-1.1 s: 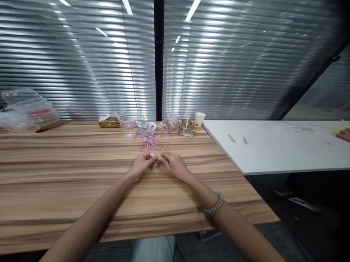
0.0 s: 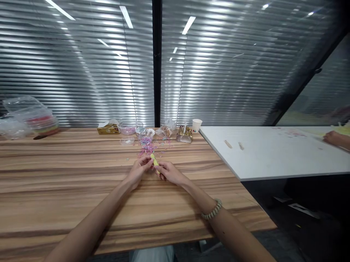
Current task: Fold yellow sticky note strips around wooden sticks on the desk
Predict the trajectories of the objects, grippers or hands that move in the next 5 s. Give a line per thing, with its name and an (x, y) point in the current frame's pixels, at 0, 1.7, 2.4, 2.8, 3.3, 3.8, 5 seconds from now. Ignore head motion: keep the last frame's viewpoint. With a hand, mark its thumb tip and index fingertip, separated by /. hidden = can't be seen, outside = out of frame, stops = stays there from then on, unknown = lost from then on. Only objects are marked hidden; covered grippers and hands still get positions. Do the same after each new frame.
folded yellow paper piece: (155, 162) (152, 141) outside outside hidden hidden hidden
pair of pale wooden sticks: (229, 145) (232, 143) (204, 147) (170, 152) (157, 152) (160, 155) (167, 153)
left hand: (155, 161)/(156, 161) (147, 156)/(149, 160) unknown
right hand: (153, 166)/(156, 173) (235, 143)/(236, 147) unknown

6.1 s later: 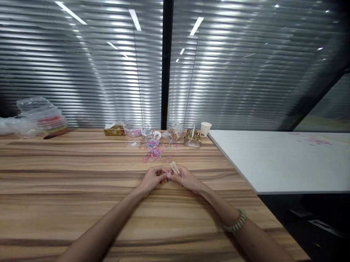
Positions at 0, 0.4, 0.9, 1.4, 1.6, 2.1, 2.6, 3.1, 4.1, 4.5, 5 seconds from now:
pair of pale wooden sticks: (175, 168) (176, 166) (180, 162) (178, 162) (171, 166) (168, 171) (168, 172) (168, 174) (172, 166) stops
left hand: (172, 174)/(170, 177) (169, 170)/(168, 173) (168, 167)/(172, 169) (164, 163)/(166, 161) (166, 165)/(168, 162) (168, 171)/(170, 167) (167, 170)/(168, 172) (171, 175)/(171, 170) (170, 170)/(172, 173) (174, 177)/(176, 179) (170, 168)/(169, 173)
right hand: (168, 176)/(170, 176) (169, 171)/(172, 172) (172, 164)/(175, 167) (175, 163)/(171, 166) (173, 167)/(166, 168) (170, 173)/(165, 176) (171, 174)/(166, 176) (172, 174)/(167, 175) (174, 166)/(173, 173) stops

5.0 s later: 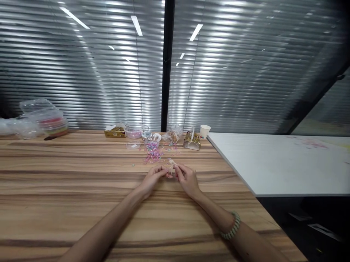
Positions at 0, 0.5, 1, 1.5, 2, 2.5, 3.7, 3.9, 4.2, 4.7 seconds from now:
pair of pale wooden sticks: (173, 166) (168, 171) (167, 174) (167, 176) (167, 174) (168, 169) (166, 174) stops
left hand: (170, 169)/(169, 174) (167, 168)/(166, 173) (166, 168)/(165, 173) (166, 171)/(166, 175) (167, 168)/(169, 171) (165, 165)/(169, 167) (166, 168)/(167, 171) (170, 174)/(169, 168) stops
right hand: (176, 167)/(174, 175) (173, 173)/(168, 173) (173, 174)/(167, 174) (170, 178)/(168, 179) (170, 176)/(167, 177) (172, 173)/(168, 171) (169, 177)/(164, 177) stops

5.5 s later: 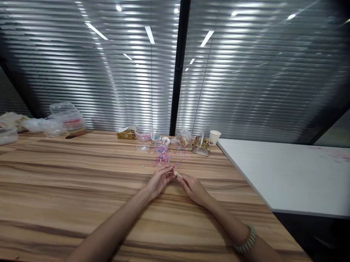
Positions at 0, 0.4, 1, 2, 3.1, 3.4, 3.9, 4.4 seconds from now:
left hand: (172, 169)/(173, 166) (171, 167)/(172, 165) (174, 169)/(175, 167) (175, 173)/(176, 167) (178, 175)/(181, 173) (181, 178)/(181, 177) (179, 176)/(179, 176) (178, 172)/(178, 178)
right hand: (179, 180)/(173, 176) (179, 180)/(174, 179) (178, 181)/(173, 176) (178, 181)/(174, 181) (178, 181)/(178, 187) (177, 181)/(180, 190) (178, 178)/(184, 189) (177, 179)/(183, 190)

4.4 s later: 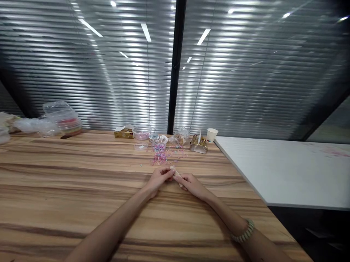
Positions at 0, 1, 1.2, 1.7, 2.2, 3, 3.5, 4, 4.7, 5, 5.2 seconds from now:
left hand: (176, 170)/(176, 176) (178, 175)/(177, 174) (178, 175)/(179, 172) (177, 173)/(178, 173) (178, 177)/(178, 173) (175, 173)/(174, 167) (178, 175)/(177, 172) (179, 178)/(177, 172) (178, 175)/(174, 170) (176, 173)/(172, 169) (175, 173)/(171, 170)
right hand: (175, 177)/(181, 188) (175, 180)/(179, 190) (176, 179)/(178, 187) (177, 179)/(178, 184) (177, 179)/(179, 184) (177, 176)/(174, 173) (177, 175)/(176, 179) (176, 177)/(174, 179) (177, 179)/(172, 170) stops

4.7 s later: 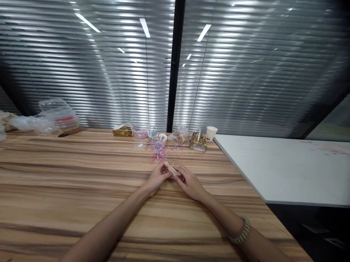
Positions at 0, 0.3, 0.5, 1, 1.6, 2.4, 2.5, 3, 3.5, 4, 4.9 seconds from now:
left hand: (177, 173)/(173, 168) (175, 171)/(171, 167) (175, 171)/(170, 168) (177, 171)/(175, 168) (176, 171)/(173, 171) (178, 174)/(177, 168) (177, 173)/(177, 168) (177, 175)/(178, 166) (178, 176)/(177, 168) (178, 177)/(177, 169) (179, 178)/(178, 176)
right hand: (176, 176)/(171, 168) (176, 177)/(172, 168) (175, 177)/(171, 169) (176, 177)/(172, 167) (175, 174)/(173, 167) (177, 170)/(175, 166) (177, 169)/(176, 166) (178, 169)/(176, 166) (177, 169)/(176, 170) stops

